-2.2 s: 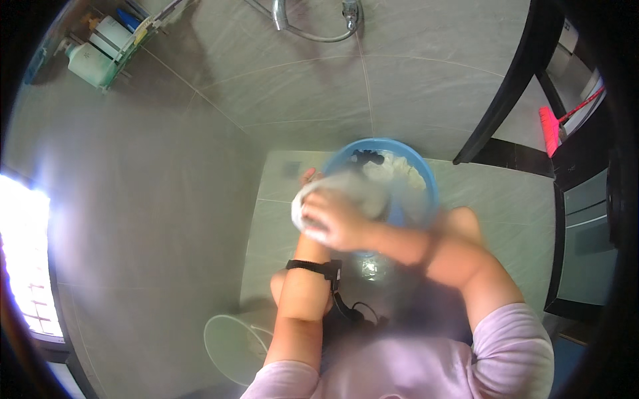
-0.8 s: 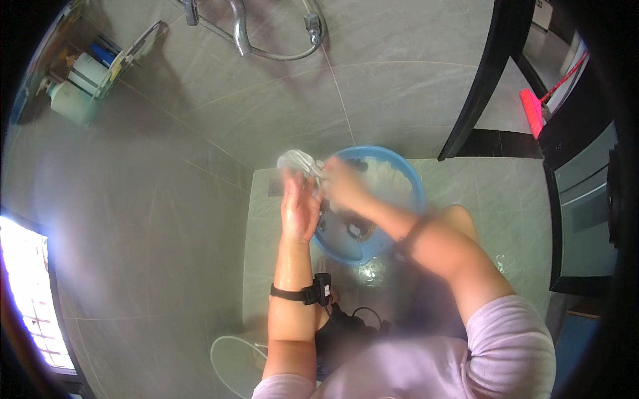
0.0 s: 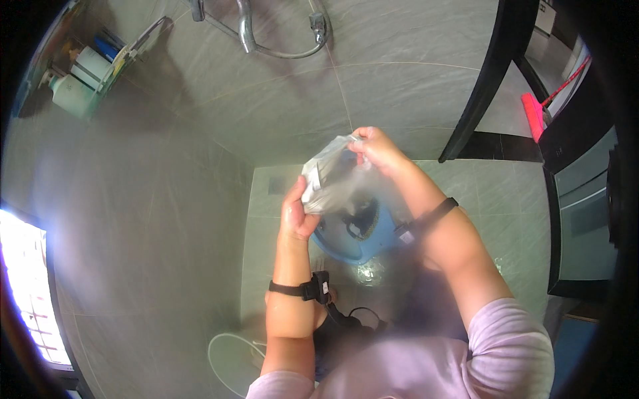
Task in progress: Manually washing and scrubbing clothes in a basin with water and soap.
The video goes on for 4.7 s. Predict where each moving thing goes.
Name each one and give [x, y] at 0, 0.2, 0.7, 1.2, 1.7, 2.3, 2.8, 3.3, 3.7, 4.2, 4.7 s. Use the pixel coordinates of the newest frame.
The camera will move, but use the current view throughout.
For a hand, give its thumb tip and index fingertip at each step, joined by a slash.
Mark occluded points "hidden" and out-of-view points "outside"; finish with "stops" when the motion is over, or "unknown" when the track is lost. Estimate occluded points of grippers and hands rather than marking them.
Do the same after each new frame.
small white garment: [329, 175] [325, 192] [322, 189] [344, 196] [314, 195] [305, 172] [277, 224] [306, 240] [332, 257] [311, 252] [319, 277]
yellow soap bar: hidden hidden hidden hidden hidden hidden [448, 258] [448, 258] [441, 254] [464, 252] [534, 194]
left hand: [302, 174]/[318, 166] [289, 180]/[309, 163] [301, 187]/[303, 177] [327, 200]/[329, 201] [297, 180]/[301, 185] [243, 191]/[255, 200] [269, 195]/[269, 201] [288, 219]/[297, 219] [300, 242]/[303, 238] [273, 246]/[293, 233] [256, 266]/[293, 231]
right hand: [344, 145]/[346, 145] [347, 158]/[354, 143] [331, 164]/[341, 159] [333, 159]/[335, 164] [312, 180]/[313, 186] [358, 129]/[357, 120] [543, 154]/[540, 144] [440, 254]/[445, 249] [432, 259]/[433, 259] [468, 245]/[461, 246] [565, 147]/[516, 84]

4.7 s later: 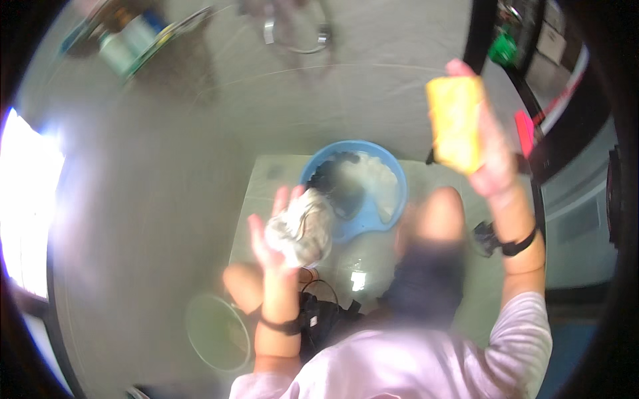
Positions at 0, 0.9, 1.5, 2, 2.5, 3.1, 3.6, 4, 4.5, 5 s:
small white garment: [302, 228] [304, 206] [284, 173] [281, 208] [282, 210] [282, 166] [327, 166] [307, 172] [311, 149] [308, 171]
yellow soap bar: [456, 124] [286, 205] [250, 199] [331, 197] [341, 208] stops
left hand: [249, 211]/[284, 186] [268, 183]/[300, 171] [241, 184]/[272, 163] [264, 204]/[265, 188] [268, 204]/[264, 177] [283, 150]/[294, 155] [304, 154]/[318, 153] [288, 155]/[300, 157] [278, 145]/[297, 144] [301, 152]/[310, 154]
right hand: [488, 98]/[454, 67] [290, 162]/[281, 168] [264, 204]/[260, 179] [334, 199]/[336, 186] [288, 196]/[282, 193] [289, 162]/[296, 162] [299, 134]/[305, 146] [298, 159]/[311, 153] [325, 110]/[323, 118] [303, 151]/[309, 155]

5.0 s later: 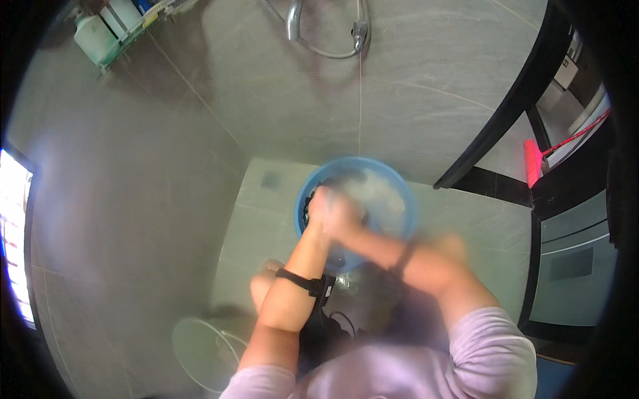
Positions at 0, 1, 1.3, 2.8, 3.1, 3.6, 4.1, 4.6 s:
small white garment: [330, 203] [333, 186] [337, 199] [330, 207] [340, 195] [352, 183] [335, 172] [339, 186]
left hand: [326, 180]/[337, 184] [318, 174]/[333, 180] [311, 186]/[323, 188] [321, 177]/[336, 178] [316, 180]/[324, 180] [340, 183]/[352, 185] [271, 172]/[271, 169] [273, 179]/[274, 175]
right hand: [327, 177]/[333, 181] [329, 169]/[335, 180] [300, 199]/[309, 205] [313, 187]/[320, 194] [352, 143]/[348, 154] [358, 148]/[344, 145] [380, 142]/[374, 140] [392, 137]/[391, 133]

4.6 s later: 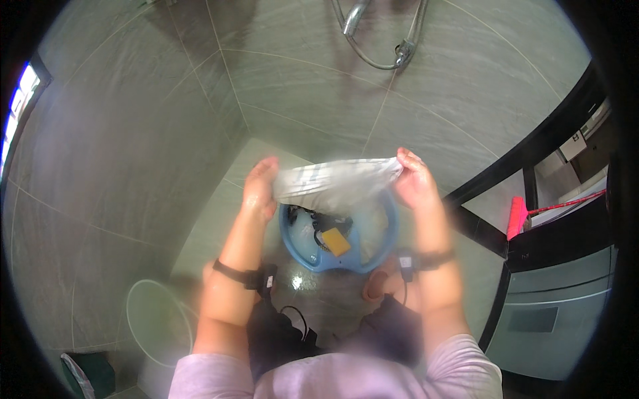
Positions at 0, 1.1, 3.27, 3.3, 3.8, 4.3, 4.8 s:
small white garment: [337, 184] [309, 184] [312, 190] [322, 201] [307, 193] [350, 214] [364, 194]
left hand: [273, 160]/[274, 157] [258, 144]/[270, 152] [299, 170]/[315, 178] [318, 171]/[333, 178] [328, 171]/[339, 176] [329, 176]/[349, 183] [324, 204]/[339, 197]
right hand: [401, 152]/[400, 148] [363, 181]/[365, 183] [307, 179]/[312, 186] [328, 171]/[331, 181] [327, 175]/[326, 185] [360, 151]/[356, 168] [383, 154]/[380, 161]

